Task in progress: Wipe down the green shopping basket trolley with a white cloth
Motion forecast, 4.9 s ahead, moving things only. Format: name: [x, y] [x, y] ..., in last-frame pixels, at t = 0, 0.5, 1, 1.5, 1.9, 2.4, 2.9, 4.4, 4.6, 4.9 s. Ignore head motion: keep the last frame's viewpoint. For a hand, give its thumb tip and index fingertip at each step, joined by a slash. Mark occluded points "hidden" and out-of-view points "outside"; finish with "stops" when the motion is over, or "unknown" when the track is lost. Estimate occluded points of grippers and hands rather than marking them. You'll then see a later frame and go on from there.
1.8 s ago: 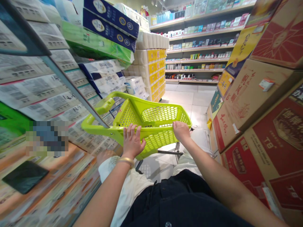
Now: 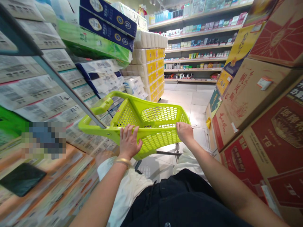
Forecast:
green shopping basket trolley: [142, 123] [141, 123] [142, 122] [143, 120] [145, 121] [145, 120] [147, 119] [153, 118] stops
left hand: [139, 139]/[138, 128] [137, 140]/[137, 128] [136, 137]/[136, 126] [132, 133]/[133, 126] [134, 135]/[135, 127] [136, 133]/[136, 125] [134, 132]/[136, 125] unknown
right hand: [177, 123]/[178, 129] [159, 129]/[161, 128] [179, 126]/[179, 132] [170, 130]/[171, 136] [156, 129]/[158, 133] [175, 130]/[176, 135] [164, 130]/[166, 135] [160, 138]/[162, 142] [153, 141]/[155, 145] [161, 136]/[163, 140]

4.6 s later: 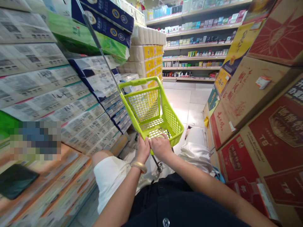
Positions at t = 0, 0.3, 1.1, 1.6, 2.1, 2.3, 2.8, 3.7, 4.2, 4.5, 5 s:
right hand: [151, 141]/[153, 145] [160, 135]/[161, 139] [159, 135]/[161, 139] [165, 132]/[166, 136] [154, 138]/[155, 141] [164, 133]/[165, 137] [158, 136]/[160, 139] [162, 135]/[163, 139] [148, 142]/[151, 144] [165, 134]/[166, 138] [150, 142]/[153, 144]

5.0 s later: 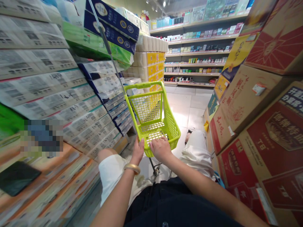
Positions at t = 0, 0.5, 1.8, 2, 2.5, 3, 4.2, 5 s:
right hand: [150, 143]/[153, 146] [160, 139]/[161, 144] [159, 141]/[161, 145] [166, 137]/[167, 142] [152, 145]/[155, 148] [157, 141]/[159, 145] [159, 141]/[161, 145] [153, 144]/[156, 147]

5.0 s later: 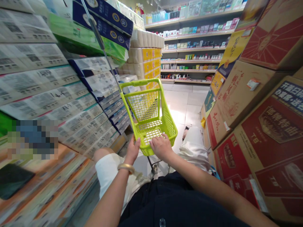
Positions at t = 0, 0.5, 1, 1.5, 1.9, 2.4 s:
left hand: [140, 138]/[138, 133] [138, 135]/[136, 132] [135, 134]/[135, 131] [150, 145]/[153, 135] [151, 150]/[153, 145] [152, 150]/[153, 147]
right hand: [150, 141]/[153, 144] [153, 138]/[155, 141] [162, 135]/[164, 139] [154, 140]/[155, 144] [156, 135]/[156, 138] [154, 139]/[154, 141]

